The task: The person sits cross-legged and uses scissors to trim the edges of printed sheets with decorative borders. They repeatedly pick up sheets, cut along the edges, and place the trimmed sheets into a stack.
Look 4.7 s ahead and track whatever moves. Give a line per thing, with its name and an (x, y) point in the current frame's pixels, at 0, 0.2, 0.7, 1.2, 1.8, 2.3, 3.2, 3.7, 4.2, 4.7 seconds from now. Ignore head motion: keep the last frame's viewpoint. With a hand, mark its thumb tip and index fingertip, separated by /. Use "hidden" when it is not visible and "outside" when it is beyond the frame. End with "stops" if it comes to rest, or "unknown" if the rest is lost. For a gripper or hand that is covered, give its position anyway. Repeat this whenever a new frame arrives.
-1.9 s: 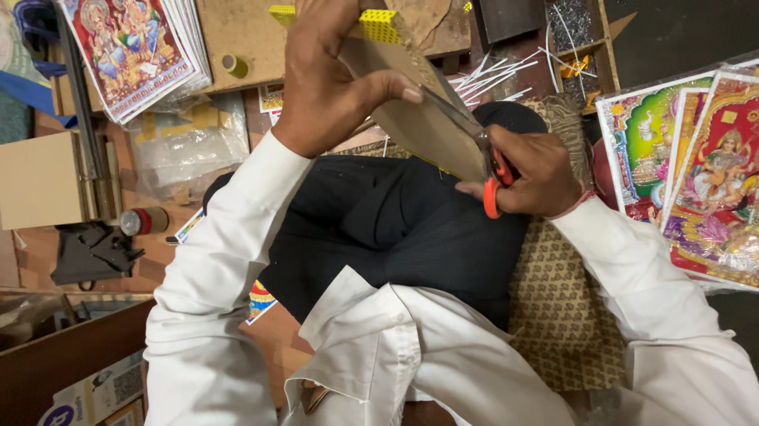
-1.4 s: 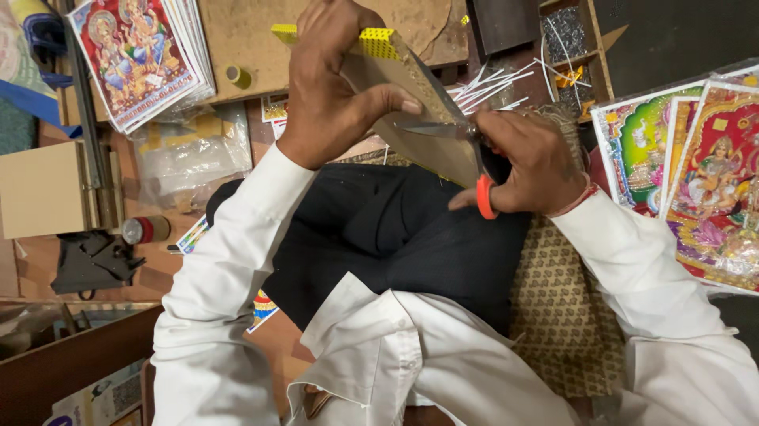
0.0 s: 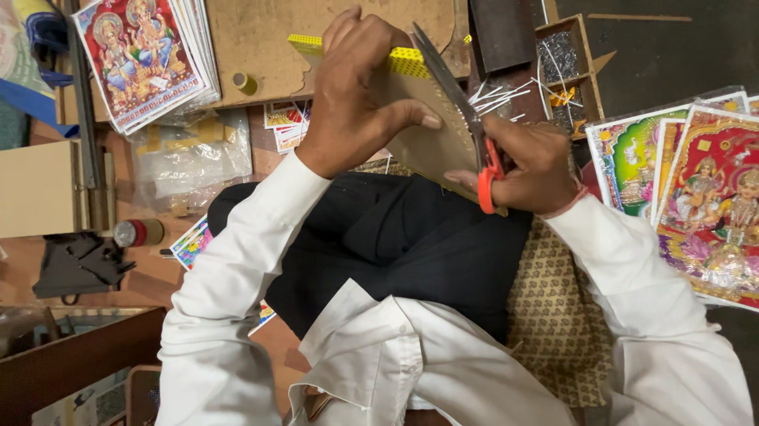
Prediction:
deity picture board with yellow border: (415, 124) (417, 129) (374, 112) (341, 107) (357, 106) (292, 112) (270, 84) (300, 58) (304, 104) (274, 92)
orange-handled scissors: (477, 133) (497, 142) (552, 278) (524, 317) stops
left hand: (440, 126)/(404, 57) (440, 120)/(407, 57) (371, 84)/(334, 43) (339, 198)/(339, 203) (280, 133)/(291, 111) (246, 123)/(251, 102) (226, 108)/(228, 88) (265, 145)/(265, 131) (229, 172)/(254, 157) (215, 132)/(237, 114)
right hand: (450, 180)/(482, 126) (470, 198)/(508, 128) (545, 308)/(566, 281) (483, 109)/(438, 91) (404, 129)/(405, 101) (392, 209)/(386, 216) (644, 61)/(608, 42) (442, 71)/(505, 31) (332, 26)/outside (325, 270)/(309, 246)

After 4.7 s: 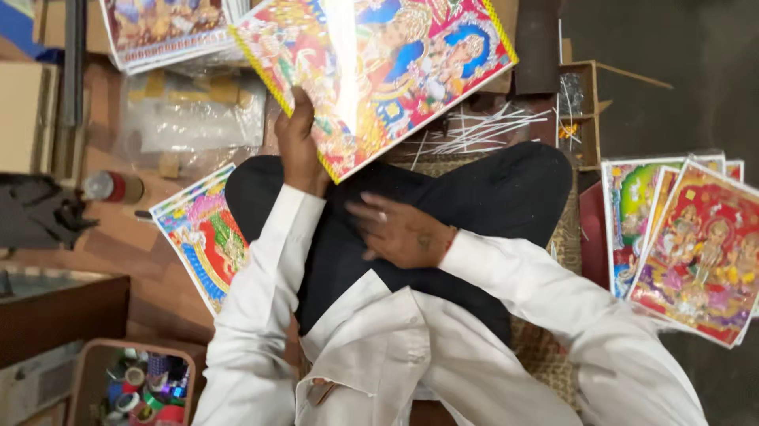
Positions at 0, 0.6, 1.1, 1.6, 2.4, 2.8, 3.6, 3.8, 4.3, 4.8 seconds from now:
deity picture board with yellow border: (374, 65) (391, 43) (377, 53) stops
roll of yellow dotted tape: (281, 47) (281, 47) hidden hidden (385, 127) (377, 116) (310, 99) (308, 96) (307, 95) (318, 98)
left hand: (299, 92)/(317, 79) (325, 37)/(323, 55) (313, 73)/(299, 77) (288, 41)/(286, 28) (386, 136)/(377, 128) (381, 118)/(366, 115) (326, 90)/(316, 93) (323, 85)/(315, 90) (323, 83)/(314, 87) (328, 91)/(316, 88)
right hand: (374, 254)/(364, 227) (417, 183)/(422, 166) (420, 162)/(423, 157) (409, 157)/(411, 148) (399, 118)/(399, 114) (407, 93)/(411, 92) (460, 48)/(468, 53) (460, 47)/(467, 53) (461, 49)/(468, 58) (463, 47)/(471, 40)

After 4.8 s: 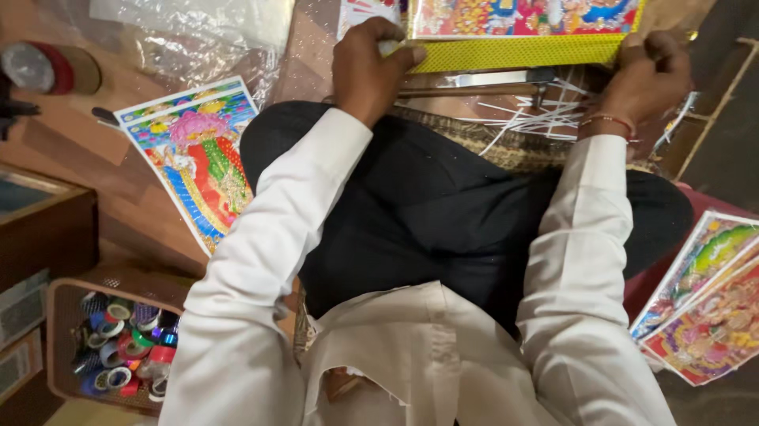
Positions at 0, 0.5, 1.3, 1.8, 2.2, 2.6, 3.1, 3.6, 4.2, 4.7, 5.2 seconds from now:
orange-handled scissors: hidden hidden hidden hidden hidden hidden (570, 336) (555, 333) (449, 257) (408, 165) (409, 161)
roll of yellow dotted tape: (394, 51) (393, 41) (394, 51) (390, 58) (387, 68) (381, 63) (370, 82) (385, 75) (389, 73) (394, 66) (395, 69)
left hand: (417, 53)/(398, 37) (414, 36)/(400, 32) (414, 41)/(404, 43) (412, 44)/(402, 44) (409, 48)/(408, 41) (400, 47)/(400, 47) (386, 61)/(388, 56) (404, 65)/(404, 51) (394, 54)/(407, 17) (398, 66)/(407, 19) (395, 67)/(407, 20)
right hand: (636, 31)/(653, 23) (634, 23)/(640, 20) (648, 27)/(677, 8) (463, 107)/(542, 31) (573, 43)/(621, 19) unknown

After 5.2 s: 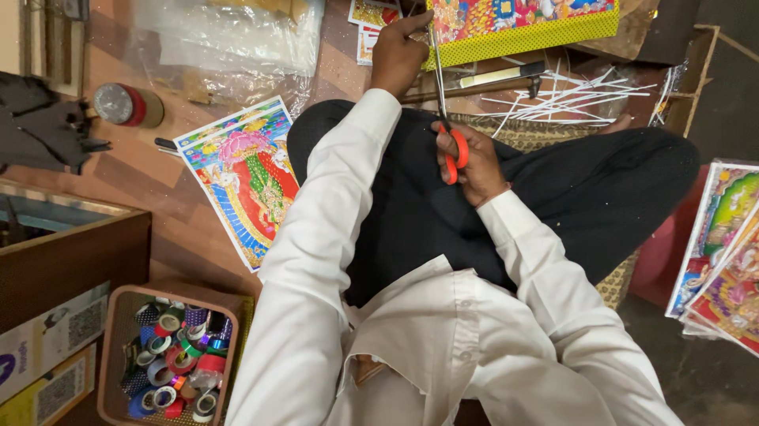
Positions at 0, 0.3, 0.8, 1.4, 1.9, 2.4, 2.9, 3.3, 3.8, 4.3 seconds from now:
deity picture board with yellow border: (522, 17) (522, 17) (522, 17) outside outside outside outside outside outside outside
orange-handled scissors: (445, 121) (442, 122) (474, 194) (480, 187) stops
roll of yellow dotted tape: (421, 52) (413, 34) outside outside stops
left hand: (422, 48)/(429, 9) (417, 39)/(428, 2) outside (505, 37)/(502, 35) outside outside outside outside unknown
right hand: (441, 137)/(433, 130) (434, 145)/(431, 129) (480, 227)/(480, 200) (593, 20)/outside (682, 14)/outside outside outside outside outside outside

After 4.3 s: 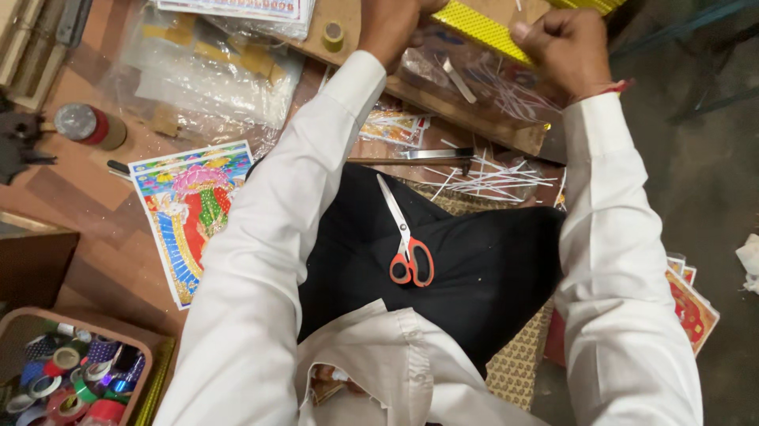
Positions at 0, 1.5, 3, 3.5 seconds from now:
deity picture board with yellow border: (486, 65) (499, 80) (478, 114) (474, 100)
left hand: outside/(433, 1) (483, 43)/(491, 37) (392, 54)/(405, 61) (375, 82)/(390, 87)
right hand: (516, 27)/(532, 48) (556, 82)/(557, 69) (557, 116)/(542, 110) (361, 174)/(401, 92)

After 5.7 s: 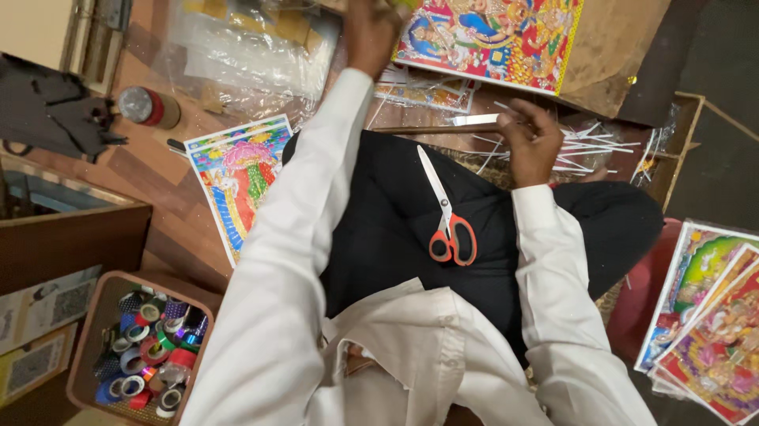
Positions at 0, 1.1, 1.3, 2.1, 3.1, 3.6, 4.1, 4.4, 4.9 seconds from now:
roll of yellow dotted tape: hidden (406, 91) (379, 74) (375, 60) (381, 60) (384, 61) (379, 61) (373, 61) (371, 63)
right hand: (499, 109)/(514, 86) (535, 90)/(537, 94) (556, 85)/(556, 89) (561, 82)/(556, 89) (558, 78)/(567, 69) (558, 89)/(568, 78) (561, 82)/(567, 75) (512, 61)/(546, 38) (470, 116)/(536, 56)

